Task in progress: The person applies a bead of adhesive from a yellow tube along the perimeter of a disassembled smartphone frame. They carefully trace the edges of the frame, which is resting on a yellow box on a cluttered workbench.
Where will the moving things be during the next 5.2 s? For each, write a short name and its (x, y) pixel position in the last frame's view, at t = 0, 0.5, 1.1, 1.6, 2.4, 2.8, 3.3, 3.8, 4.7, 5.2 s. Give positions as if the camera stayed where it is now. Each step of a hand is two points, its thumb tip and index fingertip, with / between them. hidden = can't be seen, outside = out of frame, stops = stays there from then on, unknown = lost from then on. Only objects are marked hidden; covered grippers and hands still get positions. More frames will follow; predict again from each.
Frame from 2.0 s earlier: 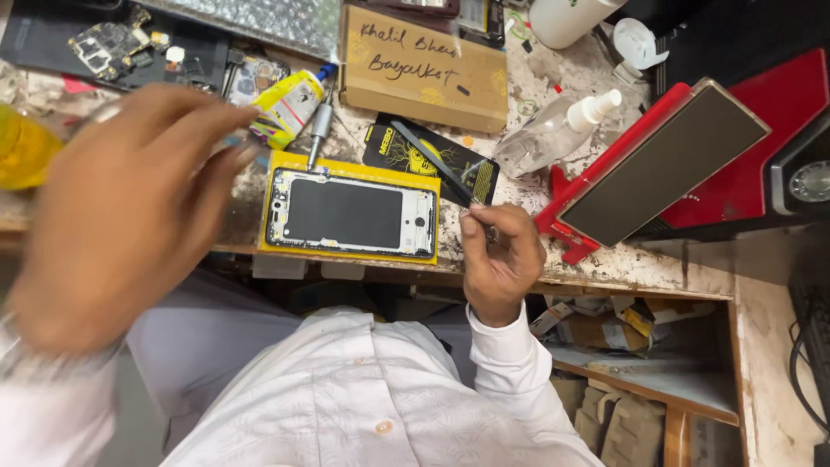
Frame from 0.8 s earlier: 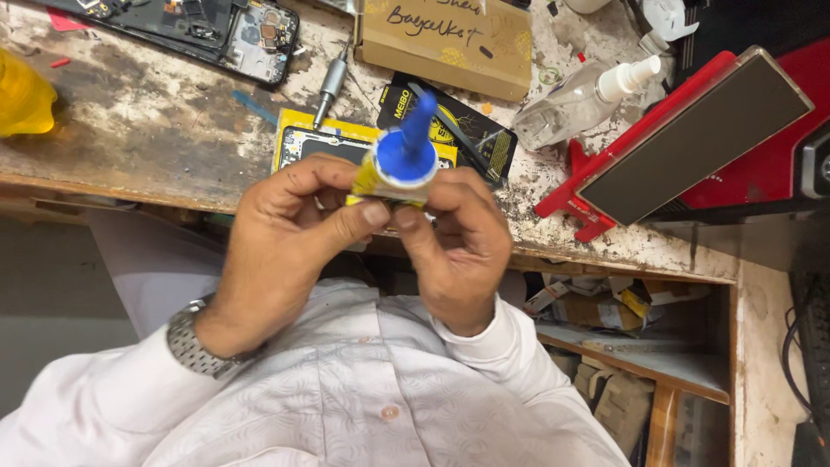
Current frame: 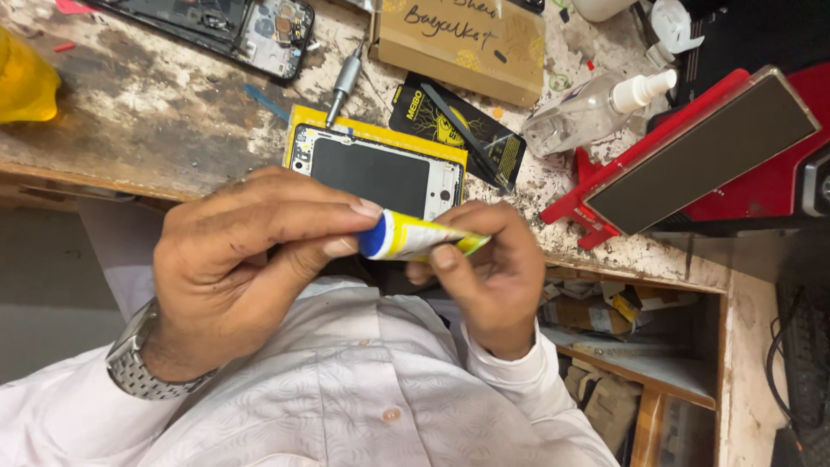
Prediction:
yellow adhesive tube: (418, 239) (434, 247) (432, 229) (526, 210) (486, 209) (392, 251) (383, 251) (377, 288) (352, 283) (355, 273)
small blue tube cap: (396, 167) (369, 242) (362, 220) (182, 132) (227, 133) stops
left hand: (356, 244)/(362, 201) (357, 250)/(356, 227) (354, 231)/(358, 210) (220, 132)/(212, 135) (382, 228)/(381, 169) (425, 283)/(422, 202) (399, 282)/(394, 208) (366, 332)/(366, 257) (378, 307)/(362, 237) (374, 304)/(363, 236)
right hand: (444, 249)/(448, 238) (456, 262)/(449, 238) (454, 245)/(443, 233) (537, 230)/(542, 206) (502, 221)/(487, 194) (476, 238)/(478, 207) (440, 238)/(452, 225) (443, 317)/(435, 290) (502, 276)/(509, 272) (540, 220)/(559, 207)

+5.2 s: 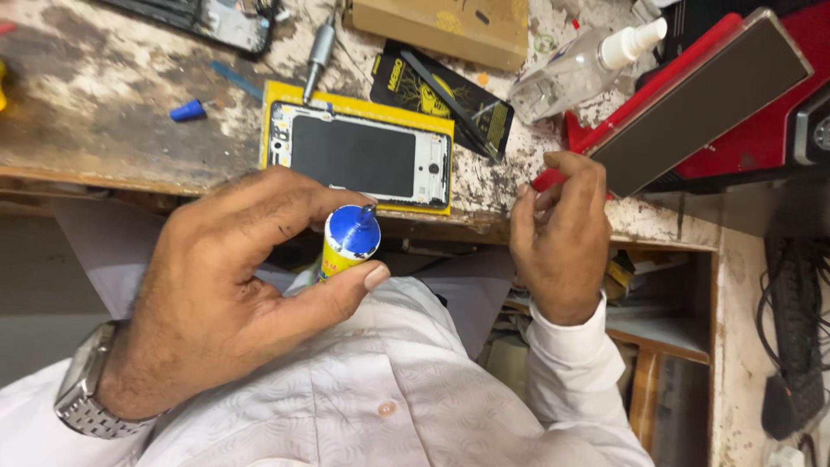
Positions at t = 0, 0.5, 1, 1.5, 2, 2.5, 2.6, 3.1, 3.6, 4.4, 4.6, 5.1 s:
yellow adhesive tube: (348, 246) (402, 245) (461, 276) (548, 172) (418, 99) (373, 109) (371, 109) (371, 111) (372, 111) (378, 111) (382, 111) (387, 112)
left hand: (370, 278)/(355, 206) (399, 301)/(403, 212) (443, 320)/(452, 221) (335, 220)/(262, 64) (322, 225)/(246, 59) (319, 209)/(238, 50) (321, 208)/(238, 50) (324, 209)/(242, 53) (324, 217)/(244, 59) stops
right hand: (537, 189)/(557, 175) (531, 231)/(564, 201) (489, 274)/(465, 243) (562, 182)/(549, 168) (426, 100)/(430, 94) (383, 108)/(387, 102) (382, 108)/(386, 102) (380, 111)/(384, 101) (382, 109)/(387, 99) (389, 107)/(396, 100) (392, 107)/(399, 103) (398, 110)/(404, 105)

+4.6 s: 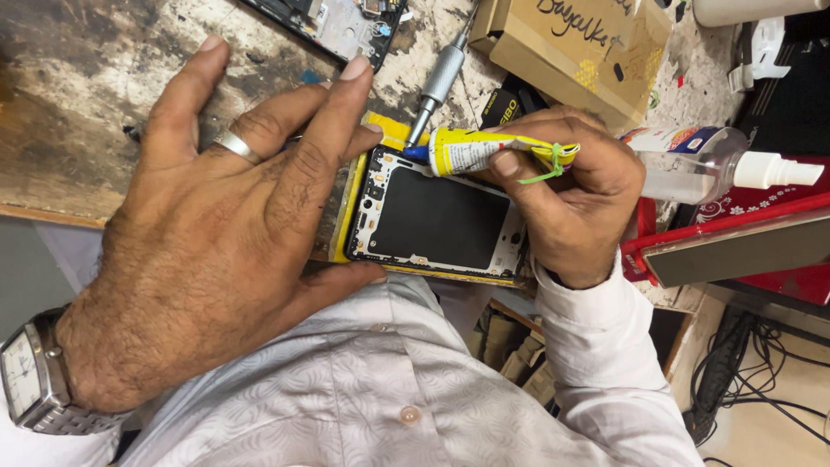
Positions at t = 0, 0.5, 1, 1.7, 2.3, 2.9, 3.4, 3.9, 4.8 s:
yellow adhesive tube: (480, 152) (484, 153) (490, 160) (499, 163) (515, 170) (526, 176) (532, 181) (540, 188) (556, 199)
left hand: (371, 283)/(350, 69) (370, 283)/(350, 68) (375, 279)/(354, 67) (371, 278)/(346, 68) (366, 280)/(347, 71) (358, 275)/(342, 67) (358, 271)/(341, 67) (361, 273)/(344, 65) (355, 271)/(372, 67)
right hand: (498, 155)/(506, 148) (502, 159)/(509, 151) (507, 161)/(516, 155) (516, 162)/(522, 162) (530, 172)/(536, 170) (542, 177)/(544, 181) (547, 183)/(551, 184) (555, 190)/(557, 188) (570, 205)/(575, 207)

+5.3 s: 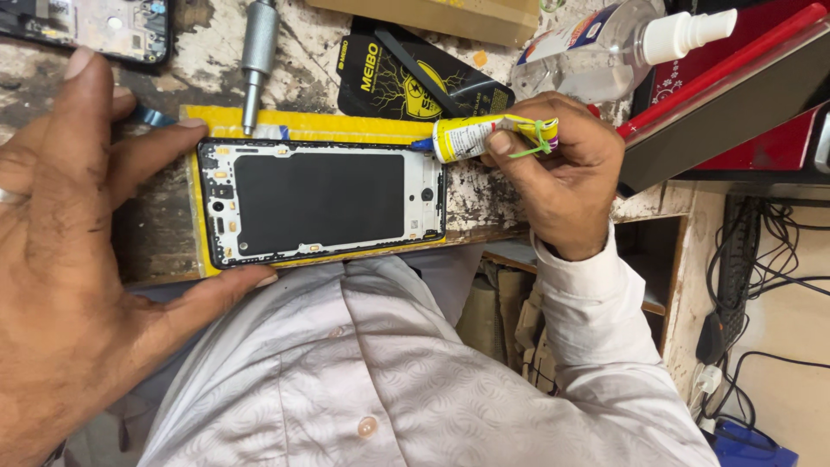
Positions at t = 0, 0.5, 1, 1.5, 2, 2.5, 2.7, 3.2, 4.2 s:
yellow adhesive tube: (477, 136) (494, 141) (507, 140) (510, 143) (551, 161) (500, 169) (478, 169) (470, 168) (470, 177)
left hand: (253, 273)/(78, 67) (246, 277)/(84, 78) (246, 274)/(109, 90) (244, 276)/(102, 89) (269, 279)/(148, 119) (285, 280)/(173, 137) (289, 279)/(183, 134) (287, 285)/(184, 137) (279, 289)/(169, 138)
right hand: (492, 137)/(499, 137) (512, 142)/(516, 139) (524, 140)/(529, 137) (529, 146)/(533, 141) (559, 176)/(566, 159) (498, 173)/(524, 175) (476, 177)/(499, 170) (467, 179)/(491, 171) (471, 187)/(491, 180)

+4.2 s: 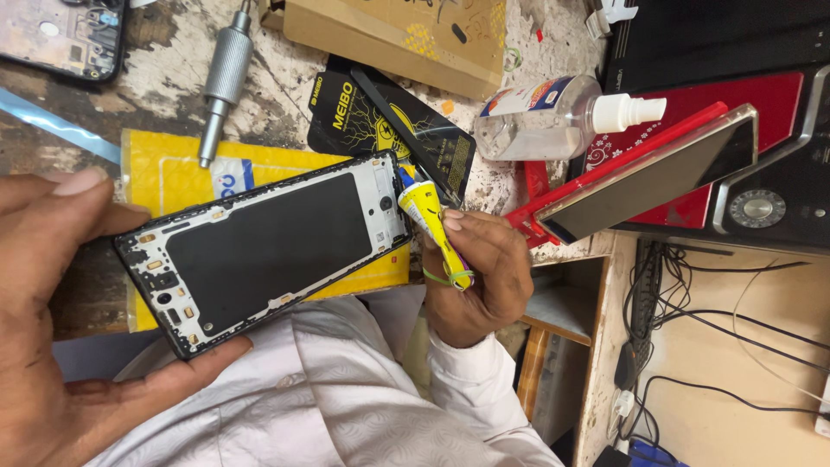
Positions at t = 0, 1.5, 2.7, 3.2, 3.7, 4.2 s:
yellow adhesive tube: (431, 223) (435, 243) (439, 253) (440, 260) (441, 266) (440, 273)
black and silver smartphone frame: (266, 248) (264, 246) (261, 235) stops
left hand: (215, 341)/(85, 183) (133, 263)/(152, 205) (188, 325)/(135, 187) (84, 191)/(187, 207) (98, 219)/(188, 206) (93, 217)/(190, 195)
right hand: (431, 232)/(452, 228) (432, 251)/(455, 249) (436, 260)/(461, 260) (438, 264)/(461, 267) (436, 272)/(462, 272) (438, 278)/(462, 276)

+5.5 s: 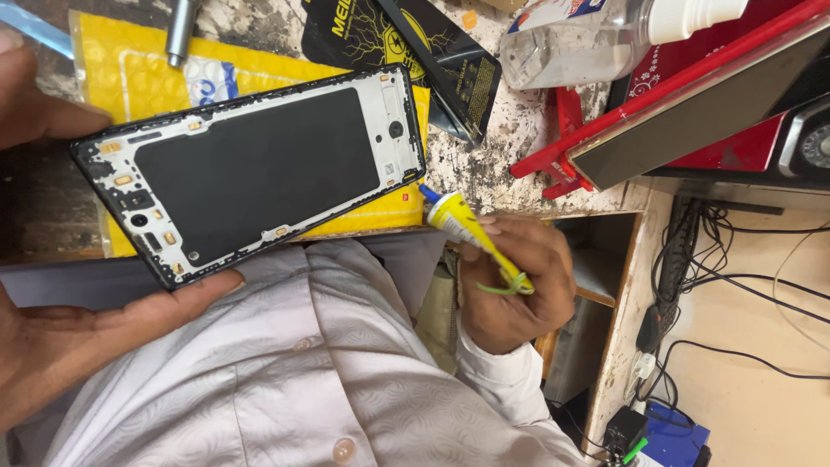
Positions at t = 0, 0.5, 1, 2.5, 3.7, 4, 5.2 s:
yellow adhesive tube: (469, 230) (478, 223) (467, 225) (429, 247) (406, 259) (407, 257) (379, 257)
black and silver smartphone frame: (254, 170) (256, 175) (257, 173) (258, 172) (244, 184) (249, 174) (268, 140)
left hand: (198, 252)/(111, 95) (213, 273)/(97, 105) (219, 283)/(70, 80) (214, 278)/(44, 77) (200, 270)/outside (211, 271)/outside (218, 277)/(3, 69)
right hand: (467, 233)/(492, 235) (474, 227)/(499, 229) (465, 232)/(490, 231) (436, 250)/(460, 250) (403, 261)/(428, 262) (406, 257)/(432, 262) (381, 260)/(405, 264)

